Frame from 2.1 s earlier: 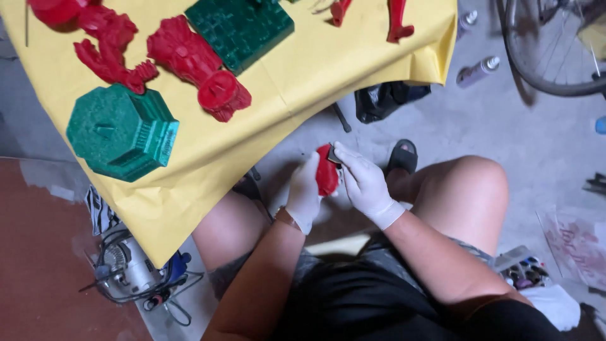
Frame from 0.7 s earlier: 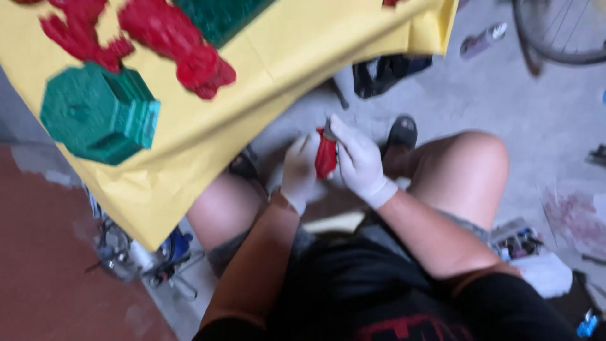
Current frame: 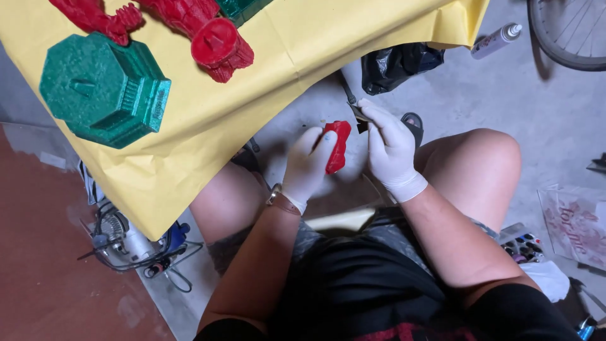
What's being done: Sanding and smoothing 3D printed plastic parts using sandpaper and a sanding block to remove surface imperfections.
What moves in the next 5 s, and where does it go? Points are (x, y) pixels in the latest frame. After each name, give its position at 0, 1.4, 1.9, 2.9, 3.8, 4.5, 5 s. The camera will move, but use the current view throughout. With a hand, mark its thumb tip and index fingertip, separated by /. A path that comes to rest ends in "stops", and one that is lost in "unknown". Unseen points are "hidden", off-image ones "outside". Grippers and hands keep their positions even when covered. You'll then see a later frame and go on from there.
folded piece of sandpaper: (360, 117) (355, 128) (358, 128) (350, 126) (351, 120) stops
left hand: (332, 132)/(333, 144) (338, 141)/(340, 142) (337, 136)/(339, 137) (336, 135)/(338, 141) (339, 128)/(343, 131) (343, 135)/(343, 138) (332, 128)/(336, 134)
right hand: (367, 120)/(362, 109) (360, 123)/(355, 122) (363, 126)/(361, 129) (352, 132)/(350, 132) (356, 124)/(355, 127) (357, 123)/(355, 127) (352, 125)/(351, 128)

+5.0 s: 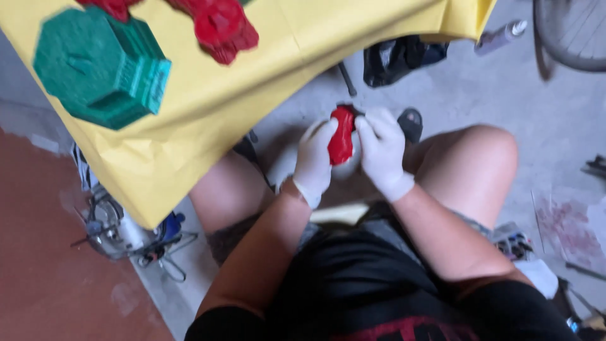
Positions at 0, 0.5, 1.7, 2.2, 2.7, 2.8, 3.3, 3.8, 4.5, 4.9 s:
red 3D printed figure torso: (341, 135) (333, 131) (340, 139) (305, 141) (300, 148) (298, 150) (302, 148) (260, 154) (283, 177) (269, 161)
folded piece of sandpaper: (352, 111) (354, 118) (384, 127) (384, 117) outside (317, 4) stops
red 3D printed figure legs: hidden hidden outside outside outside outside outside (383, 206) (355, 205) (347, 214)
left hand: (335, 120)/(338, 127) (332, 118)/(331, 118) (345, 153)/(339, 122) (312, 143)/(300, 118) (308, 154)/(296, 132) (309, 155)/(293, 131) (306, 153)/(290, 135) (255, 145)/(240, 113) (294, 169)/(273, 140) (283, 153)/(244, 112)
right hand: (356, 118)/(355, 121) (360, 115)/(364, 111) (390, 119)/(388, 108) (393, 99)/(395, 84) outside outside outside (388, 181)/(384, 157) (366, 181)/(363, 156) (356, 179)/(358, 156)

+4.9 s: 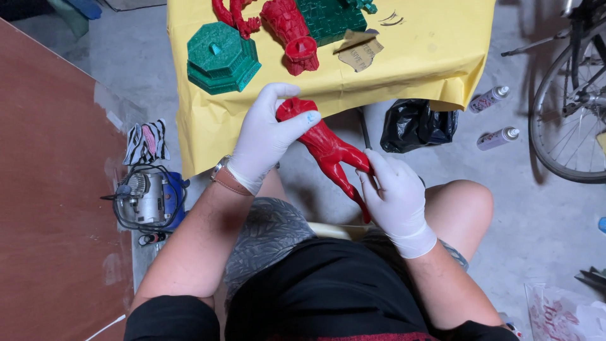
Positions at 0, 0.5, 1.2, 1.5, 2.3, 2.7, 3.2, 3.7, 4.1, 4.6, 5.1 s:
red 3D printed figure torso: (307, 125) (292, 92) (299, 89) (301, 80) (283, 81) (271, 83) (281, 84) (301, 90) (299, 95) (285, 85) (280, 83)
folded piece of sandpaper: (359, 50) (359, 50) (359, 50) (359, 50) (359, 50) (352, 59) (384, 65) (387, 119) (400, 126) (371, 151) (360, 159)
red 3D printed figure legs: (348, 172) (336, 152) (341, 161) (351, 151) (330, 157) (309, 160) (308, 169) (312, 174) (304, 193) (331, 173) (336, 143)
left hand: (319, 117)/(301, 92) (323, 112)/(310, 88) (330, 135)/(326, 98) (317, 126)/(327, 92) (299, 116)/(298, 103) (287, 108)/(287, 95) (290, 113)/(296, 100) (304, 126)/(313, 106) (286, 131)/(317, 111) (283, 124)/(303, 100) (295, 120)/(298, 88)
right hand: (359, 171)/(364, 149) (351, 159)/(358, 136) (346, 170)/(360, 145) (349, 164)/(364, 140) (343, 85)/(356, 27) (352, 83)/(350, 57) (390, 52)/(389, 49) (382, 113)/(396, 97) (397, 125)/(412, 109) (368, 149)/(374, 143) (332, 164)/(338, 134)

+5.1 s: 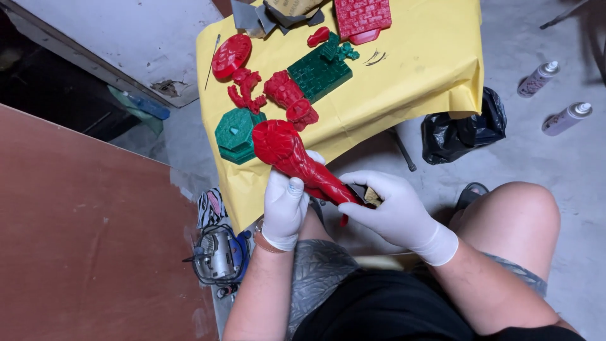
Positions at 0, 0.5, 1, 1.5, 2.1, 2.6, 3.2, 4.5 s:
red 3D printed figure torso: (280, 149) (263, 164) (266, 164) (250, 144) (285, 152) (326, 155) (338, 178) (355, 182)
folded piece of sandpaper: (365, 196) (361, 217) (367, 221) (419, 87) (382, 129) (351, 165) (361, 178) (372, 180)
red 3D printed figure legs: (331, 189) (328, 194) (337, 197) (384, 92) (394, 44) (371, 75) stops
left hand: (298, 176)/(297, 148) (287, 196)/(298, 167) (294, 195)/(303, 170) (275, 163)/(273, 143) (295, 177)/(277, 131) (328, 161)/(310, 131) (341, 187)/(320, 140) (366, 189)/(350, 163)
right hand: (340, 206)/(339, 178) (330, 214)/(334, 189) (338, 217)/(339, 201) (399, 94)/(407, 74) (409, 32)/(424, 30) (346, 165)/(347, 142) (362, 175)/(359, 161) (383, 173)/(378, 164)

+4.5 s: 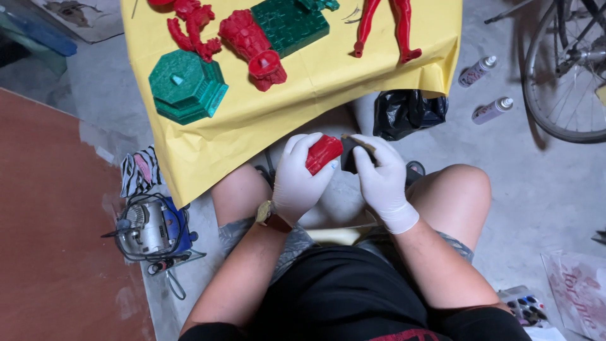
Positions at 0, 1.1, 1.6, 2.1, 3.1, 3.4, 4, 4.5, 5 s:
red 3D printed figure torso: (323, 153) (337, 159) (340, 165) (337, 163) (339, 165) (338, 163) (337, 163) (339, 165) (340, 167)
left hand: (334, 163)/(319, 132) (340, 166)/(332, 145) (347, 173)/(340, 151) (344, 170)/(337, 150) (344, 173)/(336, 151) (341, 173)/(334, 151) (342, 171)/(335, 151) (343, 174)/(337, 154) (347, 175)/(339, 156)

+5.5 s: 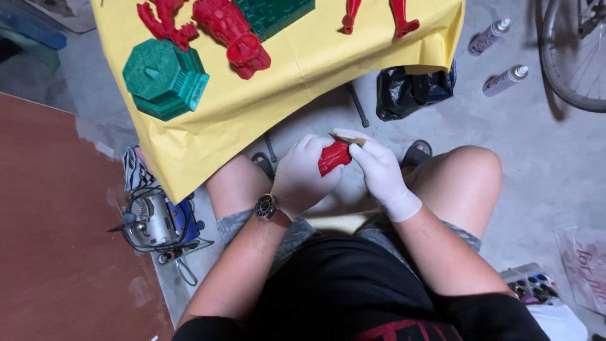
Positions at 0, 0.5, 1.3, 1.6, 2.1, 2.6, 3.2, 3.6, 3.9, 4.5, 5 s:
red 3D printed figure torso: (333, 157) (331, 155) (331, 150) (329, 147) (331, 148) (335, 148) (342, 147) (342, 150) (341, 152) (342, 151) (336, 150)
folded piece of sandpaper: (348, 140) (362, 139) (354, 142) (361, 139) (362, 141) (356, 145) (354, 137) (357, 141) (358, 145) (354, 138) (352, 142)
left hand: (343, 168)/(334, 142) (338, 165)/(327, 141) (343, 156)/(327, 136) (341, 154)/(326, 135) (341, 155)/(330, 132) (329, 150)/(330, 132) (335, 149)/(335, 136) (338, 153)/(333, 144) (335, 155)/(335, 139) (339, 160)/(337, 142) (332, 155)/(329, 138)
right hand: (346, 143)/(338, 137) (368, 136)/(356, 127) (353, 148)/(346, 132) (367, 145)/(359, 127) (368, 145)/(359, 128) (356, 151)/(346, 136) (356, 145)/(346, 131) (355, 147)/(345, 135) (356, 148)/(346, 134) (354, 147)/(345, 133) (351, 149)/(341, 133)

